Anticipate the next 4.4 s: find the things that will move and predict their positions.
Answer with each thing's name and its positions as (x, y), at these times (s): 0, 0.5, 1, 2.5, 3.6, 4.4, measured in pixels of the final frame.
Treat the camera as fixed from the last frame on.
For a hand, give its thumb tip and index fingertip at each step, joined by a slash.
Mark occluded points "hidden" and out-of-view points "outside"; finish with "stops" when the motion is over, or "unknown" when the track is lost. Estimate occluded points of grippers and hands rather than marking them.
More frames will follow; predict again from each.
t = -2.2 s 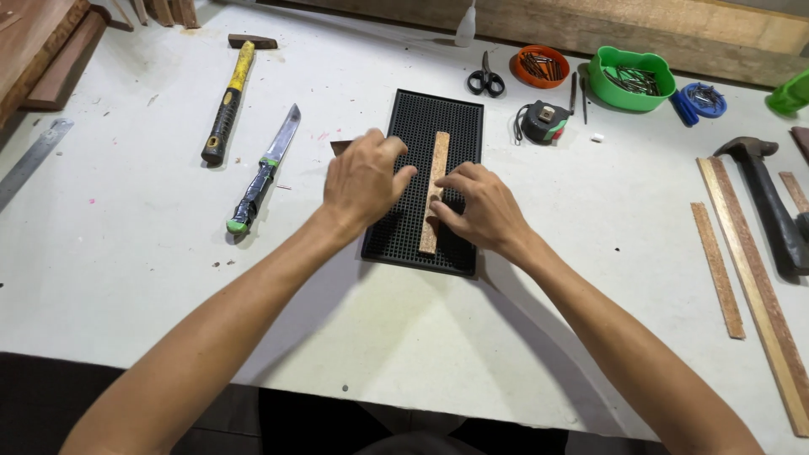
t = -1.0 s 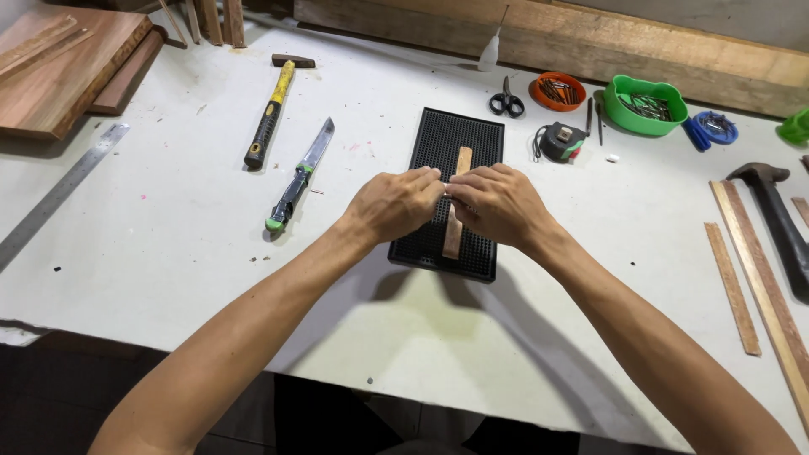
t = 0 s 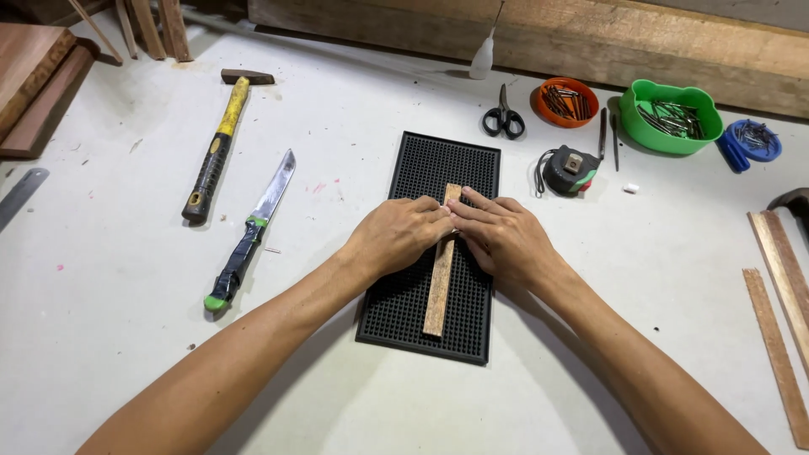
folded piece of sandpaper: (449, 217) (457, 225) (448, 304) (454, 245) (455, 189) (445, 256)
left hand: (432, 224)/(443, 219) (442, 228)/(445, 223) (429, 316)/(433, 308) (436, 260)/(438, 253) (447, 208)/(451, 204) (434, 284)/(435, 276)
right hand: (468, 238)/(453, 223) (474, 243)/(458, 223) (468, 324)/(455, 305) (474, 266)/(457, 250) (475, 217)/(460, 201) (470, 281)/(456, 266)

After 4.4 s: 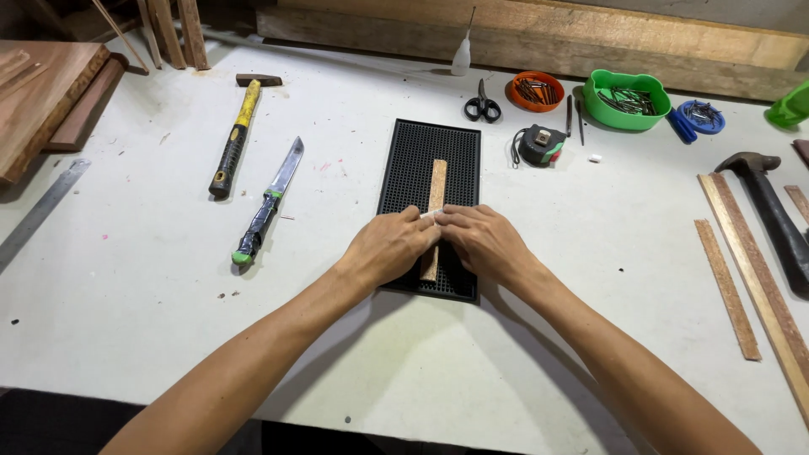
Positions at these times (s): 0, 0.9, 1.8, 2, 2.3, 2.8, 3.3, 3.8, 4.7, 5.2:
folded piece of sandpaper: (432, 217) (436, 162) (434, 246) (434, 244) (435, 203) (433, 156) (516, 193) (574, 245) (582, 252) (582, 252)
left hand: (424, 240)/(424, 235) (431, 182)/(428, 181) (424, 268)/(425, 259) (422, 269)/(424, 259) (429, 235)/(431, 216) (428, 174)/(426, 176) (501, 190)/(500, 177) (556, 230)/(555, 229) (446, 210)/(438, 204) (431, 219)/(420, 220)
right hand: (455, 240)/(442, 228) (459, 187)/(445, 175) (459, 266)/(444, 254) (459, 267)/(446, 258) (460, 232)/(446, 216) (453, 182)/(440, 167) (535, 190)/(529, 173) (595, 236)/(598, 228) (473, 217)/(467, 194) (451, 227)/(454, 191)

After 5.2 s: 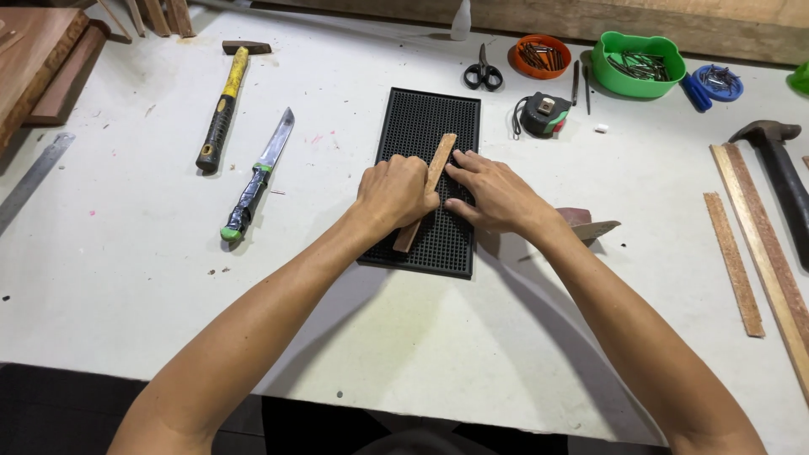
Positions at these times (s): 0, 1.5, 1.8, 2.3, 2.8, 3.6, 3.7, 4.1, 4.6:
short flat wooden strip: (429, 190) (428, 161) stops
folded piece of sandpaper: (582, 229) (582, 229) (582, 229) (595, 224) (578, 196) (424, 186) (418, 191) (419, 163) (427, 109)
left hand: (426, 198)/(415, 198) (504, 215)/(500, 176) (579, 252)/(565, 206) (583, 256)/(572, 225) (549, 212)/(563, 193) (413, 200)/(425, 191) (409, 211)/(424, 201) (414, 189)/(423, 176) (425, 133)/(426, 129)
right hand: (448, 206)/(452, 168) (519, 223)/(521, 169) (592, 253)/(591, 198) (597, 249)/(588, 199) (590, 205)/(592, 187) (432, 199)/(433, 190) (438, 216)/(429, 202) (445, 195)/(433, 173) (425, 195)/(441, 116)

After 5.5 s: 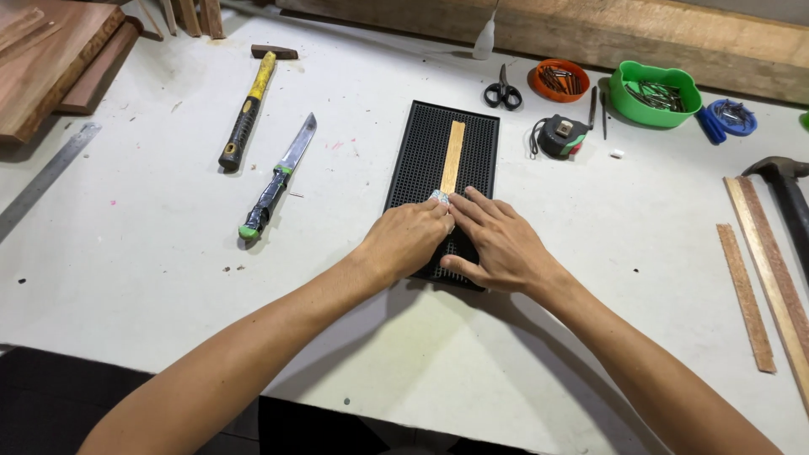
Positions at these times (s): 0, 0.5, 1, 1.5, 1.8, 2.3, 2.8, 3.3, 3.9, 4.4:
folded piece of sandpaper: (441, 200) (448, 138) (454, 122) (437, 193) (437, 193) (444, 135) (449, 126) (444, 187) (452, 142) (457, 121)
left hand: (435, 231)/(436, 219) (446, 163)/(447, 160) (450, 145)/(456, 140) (430, 224)/(440, 202) (433, 228)/(433, 211) (442, 181)/(440, 160) (449, 175)/(446, 154) (429, 212)/(447, 200) (440, 165)/(452, 161) (439, 145)/(458, 138)
right hand: (441, 263)/(455, 205) (447, 189)/(460, 145) (450, 181)/(465, 131) (447, 257)/(451, 198) (443, 256)/(450, 198) (449, 189)/(457, 144) (453, 179)/(461, 134) (447, 252)/(457, 193) (453, 194)/(461, 149) (444, 187)/(464, 128)

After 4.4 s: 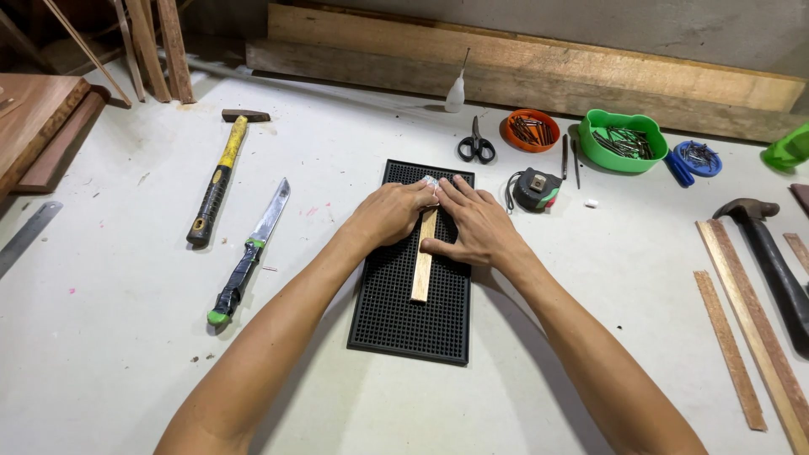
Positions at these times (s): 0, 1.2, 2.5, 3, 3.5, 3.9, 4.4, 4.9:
folded piece of sandpaper: (431, 186) (426, 219) (424, 275) (430, 209) (429, 181) (426, 223) (424, 265) (429, 193)
left hand: (415, 207)/(433, 198) (425, 245)/(429, 236) (411, 299)/(422, 298) (428, 235)/(431, 231) (430, 204)/(439, 200) (424, 250)/(432, 243) (423, 291)/(430, 280) (425, 218)/(431, 211)
right hand: (422, 250)/(439, 188) (426, 278)/(440, 221) (424, 363)/(441, 279) (426, 274)/(445, 217) (424, 253)/(436, 189) (418, 288)/(441, 226) (423, 343)/(444, 268) (425, 253)/(444, 198)

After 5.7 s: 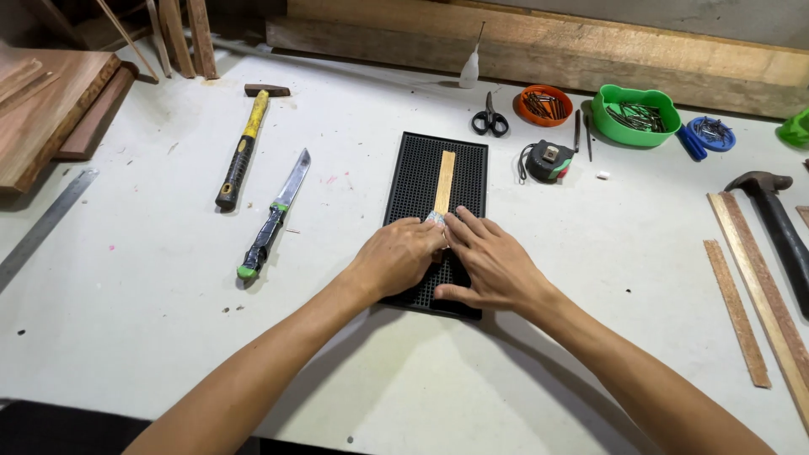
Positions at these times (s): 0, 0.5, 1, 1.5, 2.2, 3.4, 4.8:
folded piece of sandpaper: (436, 221) (436, 218) (440, 153) (442, 157) (436, 230) (442, 167) (431, 190)
left hand: (432, 244)/(444, 235) (435, 248)/(435, 241) (441, 173)/(441, 170) (439, 179)/(441, 177) (425, 253)/(437, 248) (434, 181)/(441, 183) (433, 215)/(434, 210)
right hand: (434, 298)/(452, 225) (437, 286)/(452, 221) (437, 201)/(450, 158) (432, 210)/(450, 164) (437, 297)/(451, 233) (439, 211)/(448, 174) (437, 249)/(441, 195)

